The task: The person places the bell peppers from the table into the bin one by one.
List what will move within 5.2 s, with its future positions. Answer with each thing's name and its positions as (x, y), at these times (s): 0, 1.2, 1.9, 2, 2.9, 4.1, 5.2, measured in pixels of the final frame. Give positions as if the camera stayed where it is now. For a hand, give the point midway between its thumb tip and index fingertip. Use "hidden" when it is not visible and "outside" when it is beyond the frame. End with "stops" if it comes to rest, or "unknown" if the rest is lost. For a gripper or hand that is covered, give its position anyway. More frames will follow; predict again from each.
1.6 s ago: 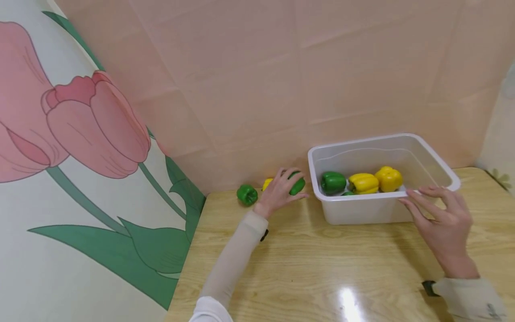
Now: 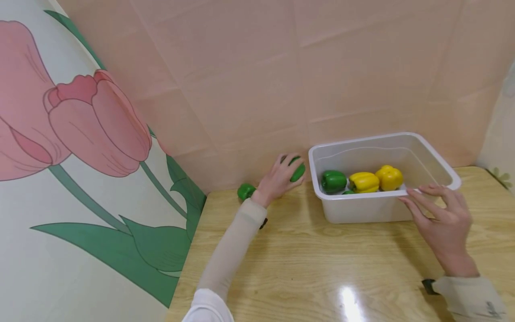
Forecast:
green bell pepper: (295, 169) (299, 160) (305, 156) (305, 155) (312, 150) (328, 145) (347, 148)
left hand: (314, 169) (320, 159) (326, 155) (327, 155) (334, 150) (351, 144) (371, 149)

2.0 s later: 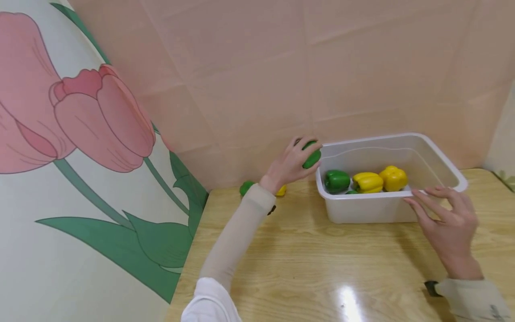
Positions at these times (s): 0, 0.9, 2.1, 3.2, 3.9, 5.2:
green bell pepper: (310, 154) (317, 149) (333, 144) (353, 148) (364, 152) (377, 159)
left hand: (332, 154) (339, 149) (356, 144) (377, 149) (388, 155) (401, 157)

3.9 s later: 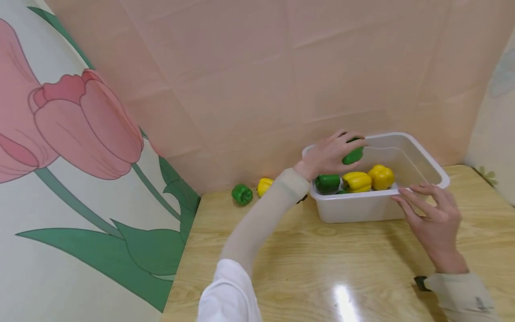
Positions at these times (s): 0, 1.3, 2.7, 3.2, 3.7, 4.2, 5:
green bell pepper: (352, 151) (365, 158) (390, 186) stops
left hand: (375, 154) (388, 154) (366, 145) (352, 145) (336, 145) (326, 148) (309, 155)

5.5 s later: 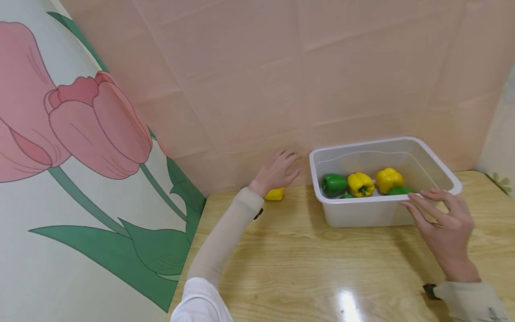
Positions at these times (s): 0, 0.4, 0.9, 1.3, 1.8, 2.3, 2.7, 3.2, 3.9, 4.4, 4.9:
left hand: (311, 163) (308, 166) (302, 168) (297, 170) (296, 176) (294, 182) (294, 183) (293, 185) (294, 189) stops

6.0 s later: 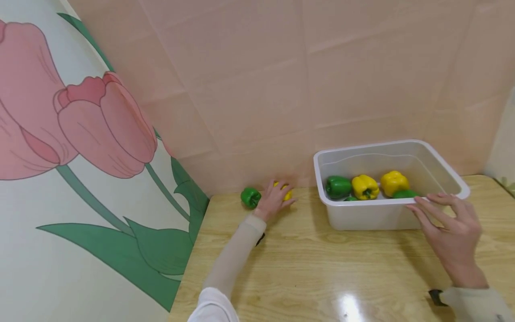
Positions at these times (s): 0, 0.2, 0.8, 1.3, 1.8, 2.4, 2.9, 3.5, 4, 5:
yellow bell pepper: (283, 191) (284, 190) (284, 186) (285, 180) (290, 174) (295, 165) (302, 159) (308, 153) (313, 150) (331, 145)
left hand: (304, 193) (305, 193) (306, 188) (307, 182) (312, 175) (318, 166) (326, 160) (332, 154) (337, 152) (357, 148)

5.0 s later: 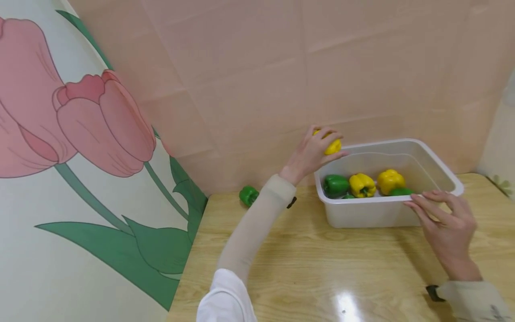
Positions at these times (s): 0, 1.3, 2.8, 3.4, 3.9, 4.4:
yellow bell pepper: (330, 143) (359, 145) (348, 175) stops
left hand: (355, 146) (385, 149) (367, 146) (348, 149) (326, 156) (304, 161)

